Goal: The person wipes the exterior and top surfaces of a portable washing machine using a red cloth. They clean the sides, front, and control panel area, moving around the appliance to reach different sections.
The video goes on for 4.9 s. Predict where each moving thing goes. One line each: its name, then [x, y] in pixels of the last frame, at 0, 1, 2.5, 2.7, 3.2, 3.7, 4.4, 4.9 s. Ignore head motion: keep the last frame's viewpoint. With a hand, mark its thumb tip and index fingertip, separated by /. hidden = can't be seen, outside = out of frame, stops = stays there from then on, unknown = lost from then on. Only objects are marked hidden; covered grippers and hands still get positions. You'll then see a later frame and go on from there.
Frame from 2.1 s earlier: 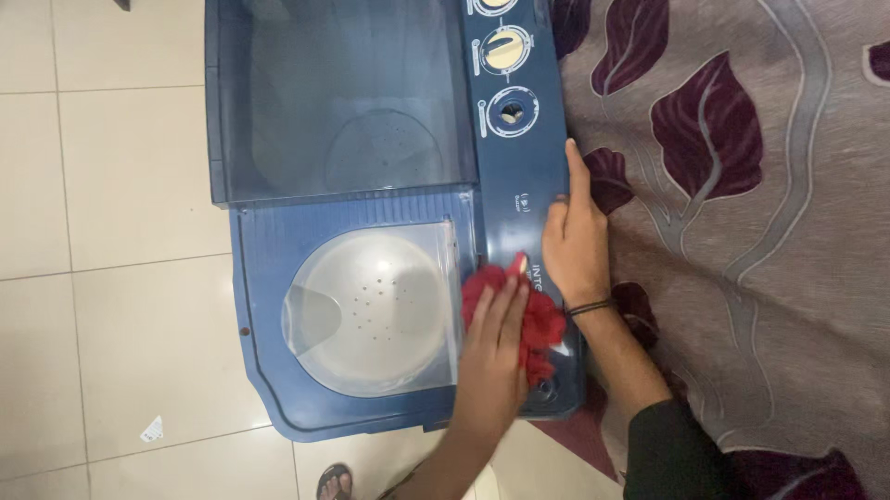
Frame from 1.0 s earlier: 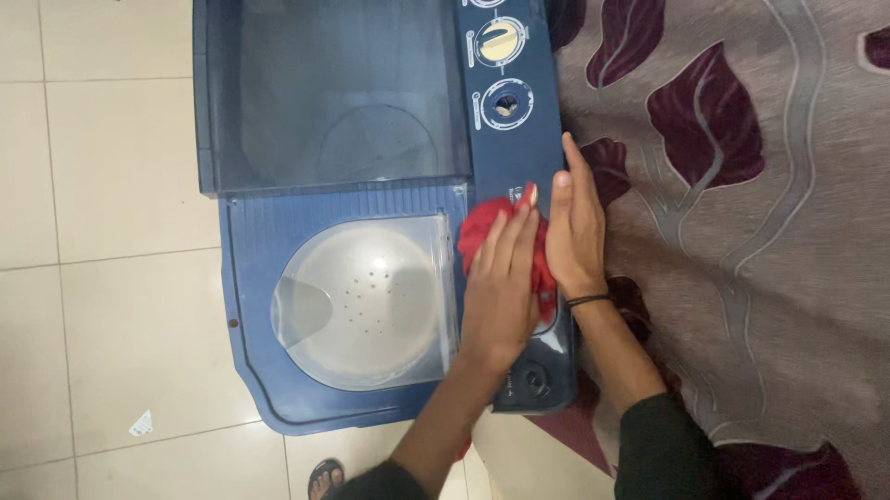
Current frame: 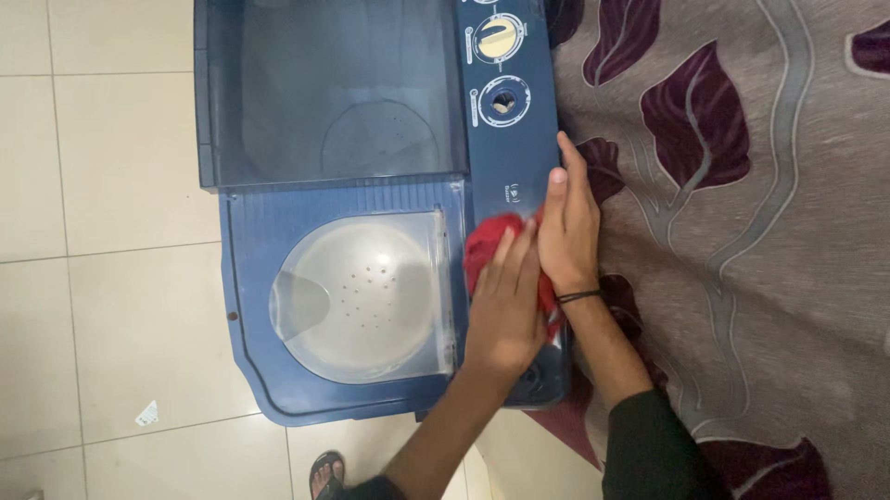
red cloth: [506, 264] [502, 278] [384, 337] [335, 311] [387, 101] [434, 125] [413, 112] [403, 117]
left hand: [537, 299]/[535, 235] [525, 311]/[521, 245] [390, 364]/[400, 311] [337, 331]/[350, 287] [396, 133]/[405, 80] [304, 63]/[288, 29] [297, 56]/[293, 29] [287, 48]/[280, 17]
right hand: [562, 169]/[563, 136] [557, 169]/[560, 135] [540, 174]/[554, 133] [539, 176]/[555, 135] [538, 178]/[557, 136] [540, 180]/[562, 141] [346, 112]/[353, 56] [341, 105]/[343, 59]

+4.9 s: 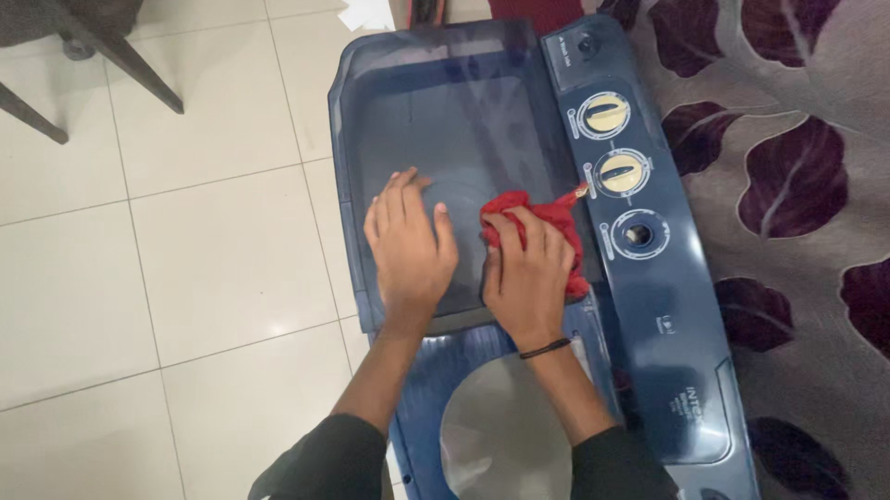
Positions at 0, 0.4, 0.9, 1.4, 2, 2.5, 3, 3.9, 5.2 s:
red cloth: [535, 239] [527, 244] [497, 253] [559, 202] [573, 221] [584, 241] [559, 246] [524, 242] [511, 235]
left hand: [435, 210]/[422, 181] [360, 226]/[315, 202] [375, 237]/[356, 211] [385, 250]/[364, 220] [376, 241]/[365, 214] [377, 245]/[371, 224] [388, 240]/[372, 213] [411, 147]/[420, 115] [380, 162]/[402, 152]
right hand: [491, 252]/[491, 212] [492, 240]/[497, 207] [466, 245]/[468, 217] [511, 199]/[525, 160] [554, 201]/[586, 169] [594, 198]/[609, 186] [538, 215]/[563, 184] [485, 236]/[507, 185] [490, 187]/[537, 177]

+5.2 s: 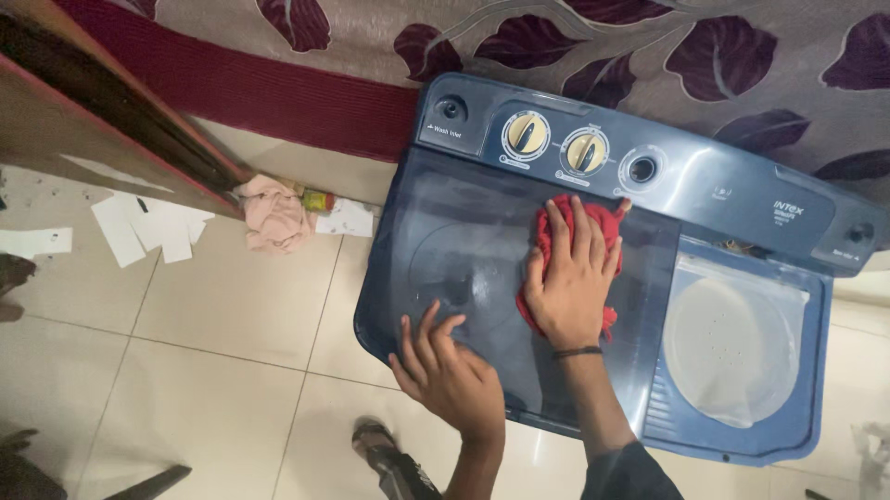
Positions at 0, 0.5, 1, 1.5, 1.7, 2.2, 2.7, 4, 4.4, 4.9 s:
red cloth: [574, 253] [469, 290] [581, 294] [630, 323] [652, 318] [506, 272] [625, 276] [621, 456] [593, 423] [521, 283]
left hand: [454, 347]/[455, 319] [405, 287]/[414, 275] [546, 171]/[579, 140] [593, 195]/[647, 174] [592, 196]/[646, 177] [588, 203]/[644, 182] [591, 205]/[647, 184] [602, 238]/[669, 197] [609, 233]/[665, 202] [614, 219]/[666, 192]
right hand: [535, 252]/[554, 205] [436, 306]/[448, 253] [536, 297]/[559, 253] [604, 303]/[647, 274] [634, 291]/[681, 274] [475, 254]/[531, 238] [607, 253]/[663, 250] [613, 432]/[662, 438] [578, 400]/[626, 400] [494, 261]/[548, 256]

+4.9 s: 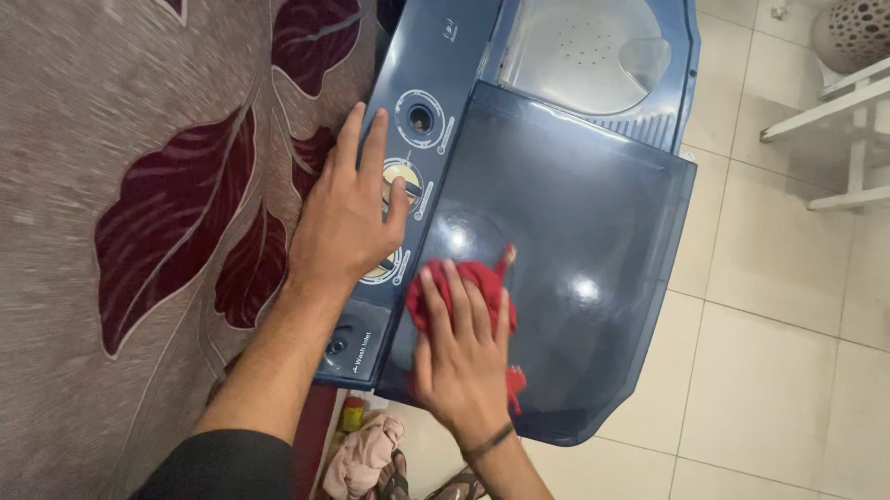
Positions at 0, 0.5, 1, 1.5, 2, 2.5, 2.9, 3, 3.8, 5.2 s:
red cloth: [463, 308] [362, 364] [333, 394] [354, 309] [404, 168] [400, 129] [418, 45] [418, 87] [478, 179] [629, 276]
left hand: [398, 182]/[375, 109] [366, 176]/[344, 106] [357, 151]/[345, 98] [360, 161]/[355, 108] [353, 165]/[347, 114] [358, 167]/[353, 116] [373, 172]/[349, 112] [379, 175]/[353, 113] [412, 186]/[359, 106] [394, 181]/[349, 106]
right hand: [427, 335]/[434, 271] [347, 384]/[356, 342] [329, 420]/[302, 388] [360, 266]/[356, 226] [415, 138]/[407, 101] [372, 146]/[381, 91] [395, 46]/outside [401, 104]/[406, 52] [452, 189]/[467, 133] [596, 274]/[617, 224]

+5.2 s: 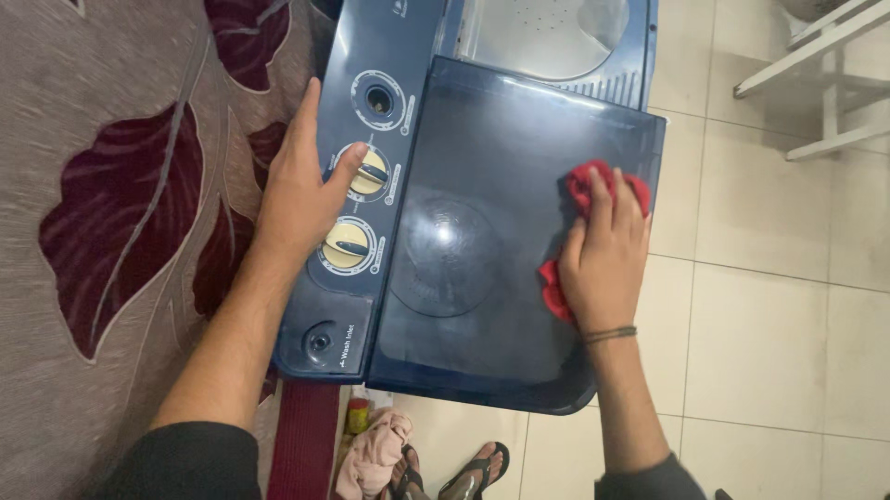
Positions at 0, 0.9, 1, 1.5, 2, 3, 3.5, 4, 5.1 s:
red cloth: [601, 219] [555, 298] [550, 298] [605, 157] [626, 252] [512, 105] [633, 185] [590, 236] [604, 162]
left hand: [361, 149]/[308, 78] [433, 238]/[444, 177] [473, 260]/[482, 202] [485, 244]/[484, 191] [492, 234]/[492, 180] [491, 232]/[487, 177] [484, 218]/[476, 162] [498, 247]/[493, 185] [488, 250]/[490, 200]
right hand: [569, 221]/[584, 169] [530, 301]/[544, 254] [529, 303]/[543, 256] [583, 163]/[597, 122] [600, 253]/[622, 208] [492, 113]/[492, 69] [595, 193]/[614, 146] [552, 242]/[567, 194] [572, 165]/[586, 125]

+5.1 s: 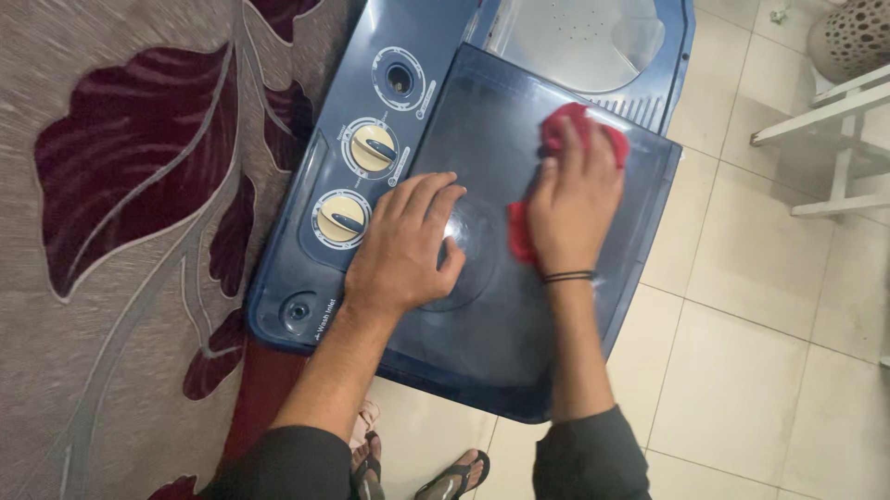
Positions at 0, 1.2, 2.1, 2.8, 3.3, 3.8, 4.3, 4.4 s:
red cloth: [577, 160] [572, 241] [550, 300] [401, 384] [397, 446] [279, 340] [221, 365] [239, 347]
left hand: [450, 241]/[454, 189] [442, 224]/[441, 182] [431, 205]/[432, 157] [450, 291]/[433, 270] [377, 458]/[371, 442] [259, 425]/[221, 397] [263, 384]/[245, 349] [253, 392]/[245, 351]
right hand: [545, 160]/[562, 120] [548, 243]/[561, 198] [525, 310]/[528, 266] [378, 371]/[381, 370] [387, 395]/[385, 392] [295, 365]/[235, 363] [268, 370]/[217, 380] [273, 371]/[218, 377]

